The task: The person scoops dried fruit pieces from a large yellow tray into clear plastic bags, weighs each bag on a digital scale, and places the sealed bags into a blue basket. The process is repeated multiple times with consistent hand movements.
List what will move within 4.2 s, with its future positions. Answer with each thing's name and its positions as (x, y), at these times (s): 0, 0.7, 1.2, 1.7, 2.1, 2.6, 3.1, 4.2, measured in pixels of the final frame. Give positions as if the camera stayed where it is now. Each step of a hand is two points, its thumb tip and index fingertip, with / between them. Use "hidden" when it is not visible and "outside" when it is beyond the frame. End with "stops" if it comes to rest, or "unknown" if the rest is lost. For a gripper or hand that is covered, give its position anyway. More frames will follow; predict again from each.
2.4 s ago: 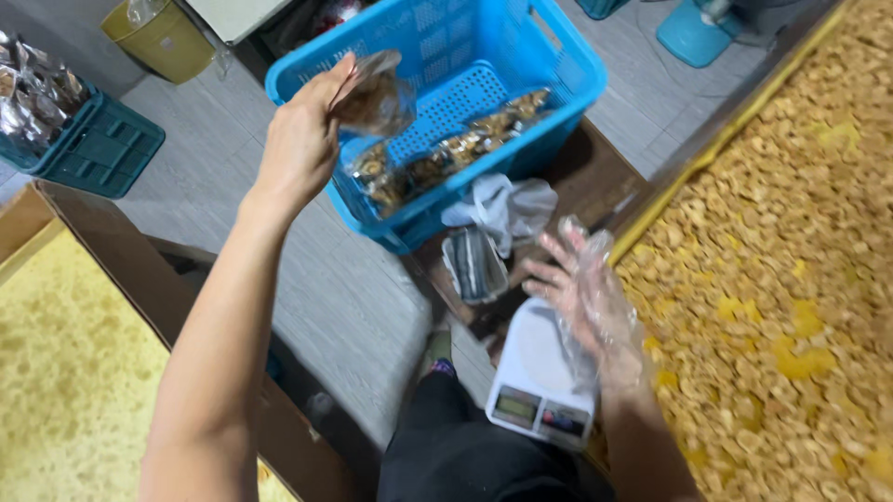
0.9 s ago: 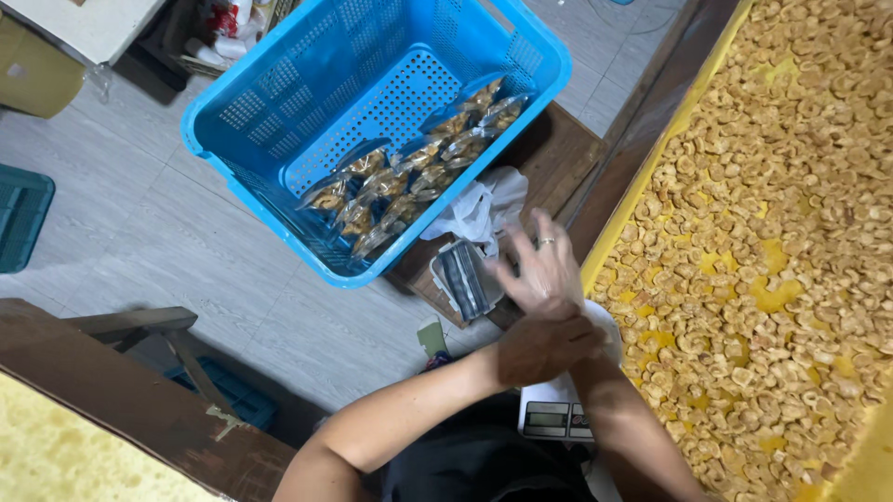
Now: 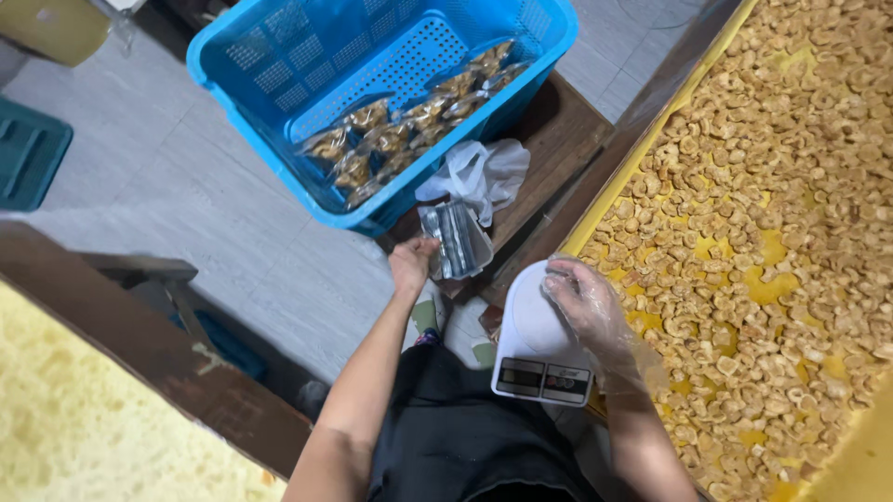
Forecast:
clear and silver plastic pouch: (444, 240) outside outside outside outside outside outside outside
left hand: (433, 243)/(430, 246) (352, 484)/(355, 487) outside outside outside outside outside outside
right hand: (550, 284)/(548, 269) outside outside outside outside outside outside outside

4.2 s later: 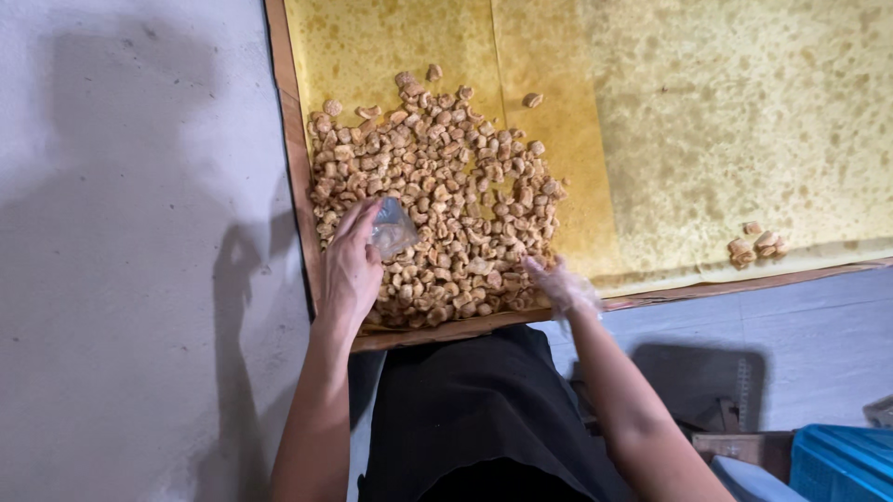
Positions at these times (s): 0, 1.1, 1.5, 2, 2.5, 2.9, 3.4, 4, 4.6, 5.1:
clear and silver plastic pouch: (391, 230) (381, 256) (384, 250) (467, 212) (462, 216) (446, 250) (375, 250) (364, 255) (397, 265) (456, 219)
left hand: (365, 249)/(377, 202) (350, 274)/(361, 223) (374, 268)/(373, 214) (475, 235)/(448, 186) (474, 244)/(446, 193) (434, 265)/(428, 215) (372, 273)/(359, 223) (359, 283)/(343, 235) (398, 307)/(397, 232) (473, 239)/(446, 179)
right hand: (519, 257)/(558, 251) (435, 265)/(448, 240) (451, 253)/(451, 239) (510, 180)/(509, 148) (481, 206)/(470, 195) (542, 196)/(522, 190) (419, 299)/(427, 250) (436, 285)/(417, 250) (456, 250)/(449, 234) (487, 191)/(481, 165)

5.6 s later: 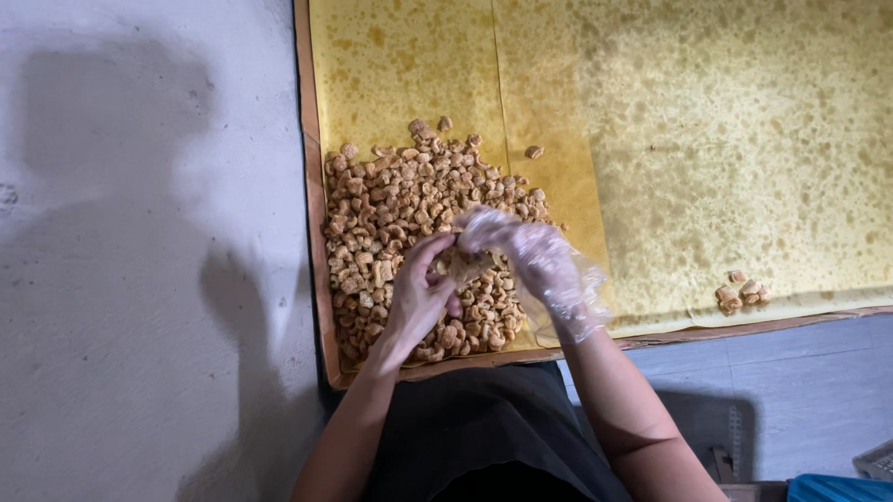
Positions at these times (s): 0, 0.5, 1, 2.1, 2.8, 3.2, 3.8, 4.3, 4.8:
clear and silver plastic pouch: (460, 265) (399, 312) (378, 324) (416, 290) (467, 263) (445, 270) (432, 309) (420, 300) (438, 256)
left hand: (458, 279)/(453, 235) (387, 338)/(386, 288) (368, 352)/(363, 297) (421, 315)/(406, 257) (468, 265)/(469, 241) (440, 294)/(430, 245) (418, 320)/(417, 271) (407, 319)/(403, 270) (441, 276)/(439, 226)
right hand: (513, 251)/(487, 239) (471, 264)/(478, 229) (433, 290)/(444, 247) (474, 246)/(473, 223) (481, 268)/(483, 237) (499, 226)/(503, 216) (524, 205)/(522, 194) (457, 217)/(445, 204) (479, 225)/(476, 214)

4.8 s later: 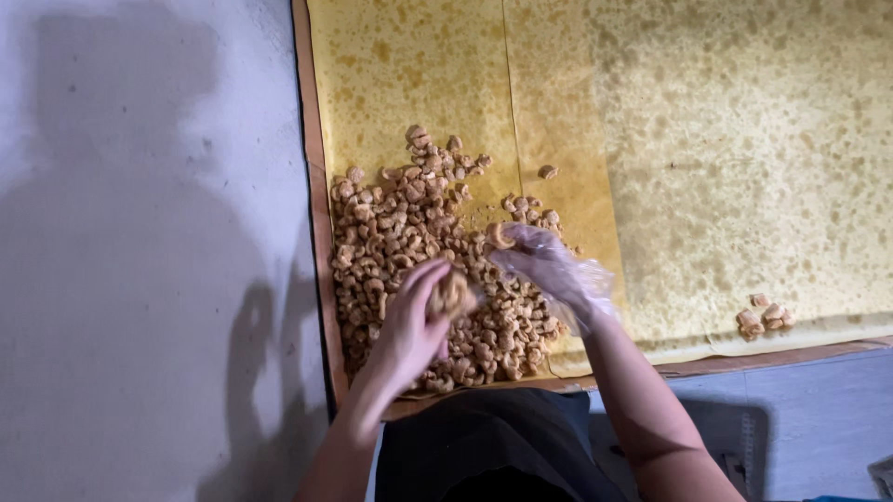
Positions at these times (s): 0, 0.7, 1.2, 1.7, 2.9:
clear and silver plastic pouch: (451, 296) (472, 290) (464, 287) (474, 294) outside
left hand: (454, 317)/(452, 263) (464, 295)/(464, 252) (445, 294)/(454, 250) (454, 301)/(481, 265) outside
right hand: (494, 258)/(490, 244) (555, 286)/(553, 261) (586, 313)/(585, 295) (596, 382)/(601, 365) outside

